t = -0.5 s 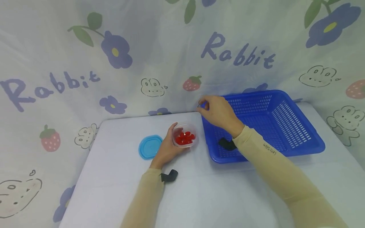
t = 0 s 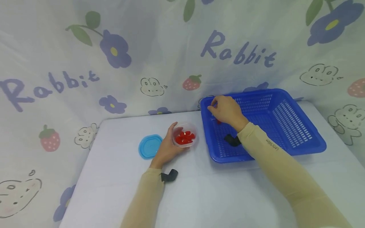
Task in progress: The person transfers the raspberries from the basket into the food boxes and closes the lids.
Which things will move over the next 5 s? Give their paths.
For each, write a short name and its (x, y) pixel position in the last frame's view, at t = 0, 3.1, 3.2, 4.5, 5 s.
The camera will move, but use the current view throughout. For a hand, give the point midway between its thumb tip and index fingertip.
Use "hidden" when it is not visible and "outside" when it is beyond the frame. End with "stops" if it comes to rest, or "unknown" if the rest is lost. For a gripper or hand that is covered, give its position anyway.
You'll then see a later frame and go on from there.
red raspberry: (218, 122) hidden hidden (207, 112) (201, 116)

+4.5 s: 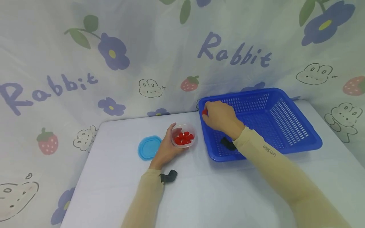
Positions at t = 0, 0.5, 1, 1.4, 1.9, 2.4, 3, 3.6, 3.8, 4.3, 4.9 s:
red raspberry: (205, 112) (199, 116) (190, 124) (183, 130) (179, 135) (179, 136) (181, 136) hidden hidden hidden hidden
right hand: (199, 114) (193, 118) (184, 126) (177, 131) (172, 136) (173, 136) (175, 137) (170, 138) (168, 138) (166, 138) (180, 126)

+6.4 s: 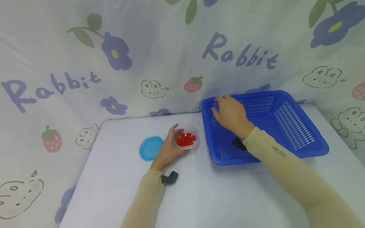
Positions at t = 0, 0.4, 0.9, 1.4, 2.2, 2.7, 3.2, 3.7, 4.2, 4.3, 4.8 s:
red raspberry: (219, 119) (219, 119) (219, 119) (219, 119) hidden hidden (222, 117) (219, 114) (216, 114) (216, 114) (211, 115)
right hand: (209, 106) (209, 108) (209, 113) (211, 118) (217, 120) (219, 120) (219, 120) (214, 118) (209, 117) (210, 117) (204, 118)

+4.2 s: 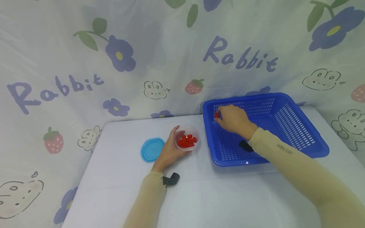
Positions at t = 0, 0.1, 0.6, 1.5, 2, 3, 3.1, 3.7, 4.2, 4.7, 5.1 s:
red raspberry: (217, 115) (217, 115) (212, 116) (195, 122) (189, 129) (180, 137) (180, 137) (185, 136) stops
right hand: (210, 118) (211, 118) (205, 119) (188, 126) (182, 131) (173, 137) (173, 137) (178, 137) stops

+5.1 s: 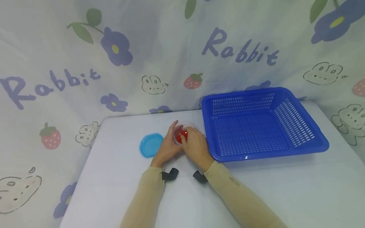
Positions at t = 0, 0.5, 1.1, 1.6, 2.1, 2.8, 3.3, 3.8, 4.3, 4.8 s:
light blue plastic lid: (152, 145) (152, 145) (152, 145) (152, 145) (152, 144) (151, 140) (155, 136) (166, 133) (175, 131) (181, 131)
left hand: (177, 134) (169, 131) (139, 126) (131, 138) (134, 142) (132, 136) (135, 132) (145, 128) (156, 126) (162, 125)
right hand: (177, 134) (172, 134) (159, 145) (153, 151) (151, 147) (152, 144) (157, 140) (167, 136) (176, 135) (180, 134)

